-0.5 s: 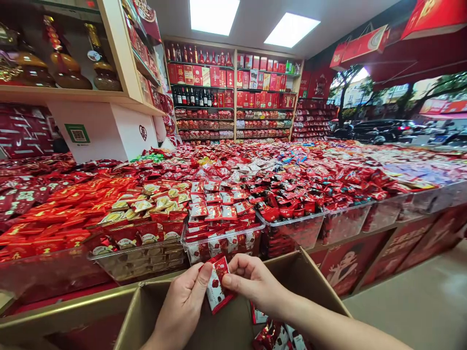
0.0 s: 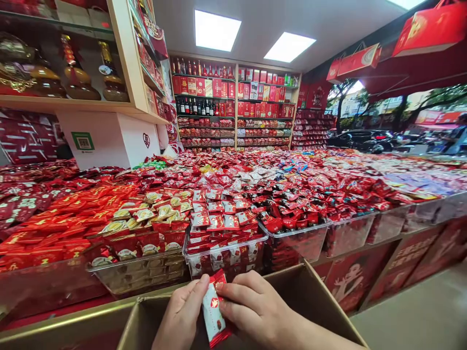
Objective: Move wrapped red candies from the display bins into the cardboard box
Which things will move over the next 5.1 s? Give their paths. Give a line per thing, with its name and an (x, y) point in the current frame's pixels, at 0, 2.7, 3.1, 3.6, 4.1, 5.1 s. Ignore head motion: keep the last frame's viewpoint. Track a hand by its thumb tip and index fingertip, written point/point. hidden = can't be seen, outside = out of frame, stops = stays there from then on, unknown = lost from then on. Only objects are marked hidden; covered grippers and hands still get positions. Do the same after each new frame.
red and white candy packet: hidden hidden (231, 314) (227, 298) (228, 298) (235, 288)
left hand: (214, 279)/(212, 305) (205, 274)/(212, 284) (224, 291)/(223, 284) (225, 294)/(223, 291) (226, 290)/(218, 264) (233, 312)/(230, 286)
right hand: (231, 319)/(218, 311) outside (230, 294)/(237, 296) (234, 299)/(236, 294) (235, 294)/(238, 293) (240, 296)/(243, 279)

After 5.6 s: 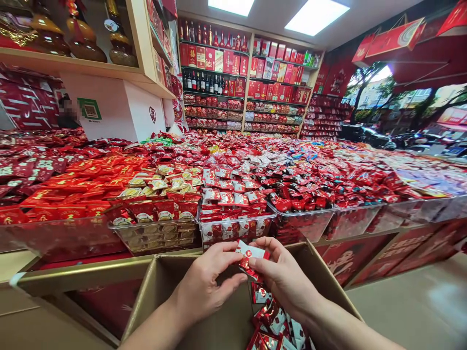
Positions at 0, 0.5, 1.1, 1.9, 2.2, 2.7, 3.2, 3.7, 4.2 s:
red and white candy packet: (252, 261) (211, 203) (210, 213) (210, 214) (212, 215) stops
red and white candy packet: hidden hidden hidden hidden hidden hidden (222, 307) (245, 271) (247, 271)
left hand: (240, 274)/(249, 257) (199, 229)/(194, 208) (200, 228)/(197, 211) (200, 229)/(199, 208) (202, 229)/(200, 207) (201, 230)/(198, 208) (202, 237)/(205, 227) (232, 260)/(231, 229) (232, 262)/(232, 232)
right hand: (251, 260)/(257, 245) (218, 199)/(212, 195) (210, 210)/(202, 204) (213, 216)/(212, 212) (214, 210)/(214, 205) outside (224, 319)/(223, 293) (253, 251)/(253, 255) (255, 249)/(253, 250)

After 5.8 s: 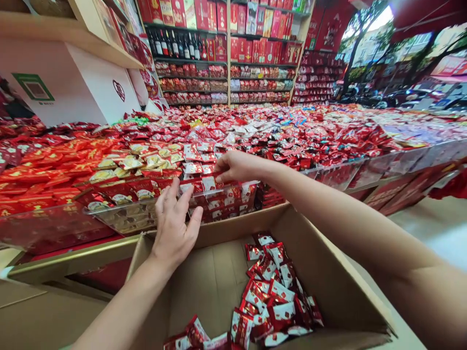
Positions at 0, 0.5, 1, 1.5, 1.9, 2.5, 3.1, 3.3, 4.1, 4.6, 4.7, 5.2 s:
red and white candy packet: hidden hidden hidden hidden (230, 250) (242, 165) (230, 178) (229, 178) (233, 181) stops
red and white candy packet: (242, 329) (242, 329) (242, 329) (242, 329) (242, 329) (242, 329) (242, 329) (242, 329) (242, 329) (242, 329) (241, 322) (228, 293)
left hand: (199, 209)/(194, 187) (204, 210)/(197, 185) (205, 209)/(196, 186) (200, 208)/(193, 188) (222, 243)/(224, 211) (212, 177)/(211, 160) (210, 178)/(211, 179) (210, 179)/(210, 181) (209, 232)/(222, 225) (209, 228)/(218, 225) stops
right hand: (218, 182)/(219, 182) (223, 184)/(223, 181) (227, 184)/(226, 175) (261, 301)/(258, 295) (230, 243)/(233, 240) (241, 156)/(235, 156) (228, 176)/(224, 175) (229, 177)/(224, 176) (259, 281)/(257, 283) (248, 320)/(250, 309) (250, 332)/(251, 319) (278, 320)/(267, 305)

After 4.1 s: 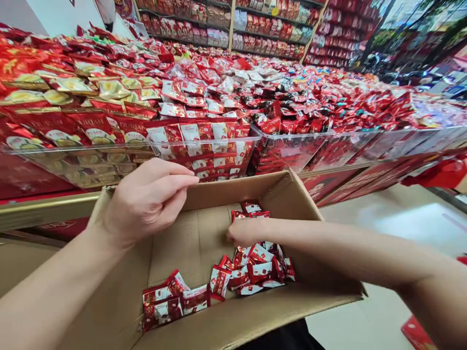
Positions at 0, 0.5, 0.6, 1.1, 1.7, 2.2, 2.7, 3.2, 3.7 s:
red and white candy packet: hidden hidden hidden (229, 263) (219, 249) (207, 216) (206, 205) (208, 210) (259, 115)
red and white candy packet: (219, 282) (219, 282) (218, 280) (206, 258) stops
left hand: (186, 193)/(203, 185) (187, 188)/(198, 185) (188, 188)/(200, 187) (188, 189)/(200, 188) (196, 199)/(204, 190) (210, 213)/(217, 193) (208, 214)/(213, 181) (204, 217)/(206, 175) (199, 171)/(210, 165)
right hand: (240, 244)/(238, 246) (226, 276)/(229, 266) (226, 285)/(228, 274) (254, 276)/(244, 264) (217, 236)/(218, 235) (210, 220)/(211, 211) (228, 195)/(214, 191) (218, 205)/(214, 189) (279, 114)/(267, 112)

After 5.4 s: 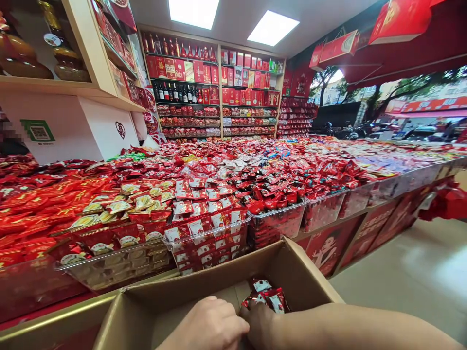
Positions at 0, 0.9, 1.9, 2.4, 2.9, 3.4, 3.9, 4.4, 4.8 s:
red and white candy packet: hidden (229, 277) (220, 270) (205, 271) (187, 273) (183, 193) (175, 212) (176, 217) (176, 219)
left hand: (238, 330)/(247, 336) (228, 286)/(226, 260) unknown

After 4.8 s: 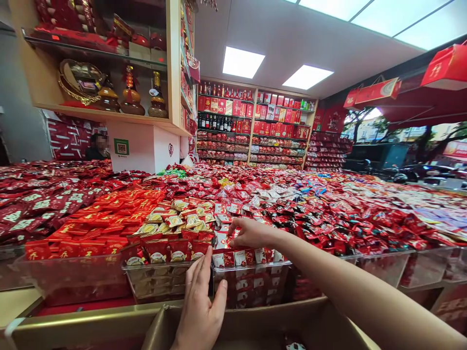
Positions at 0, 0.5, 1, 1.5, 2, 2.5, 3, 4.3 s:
right hand: (231, 246)/(230, 236) (232, 243)/(230, 236) (236, 241)/(232, 235) (240, 233)/(235, 233) (237, 229)/(233, 226) (236, 230)/(231, 227) (238, 245)/(234, 236) (242, 233)/(244, 233)

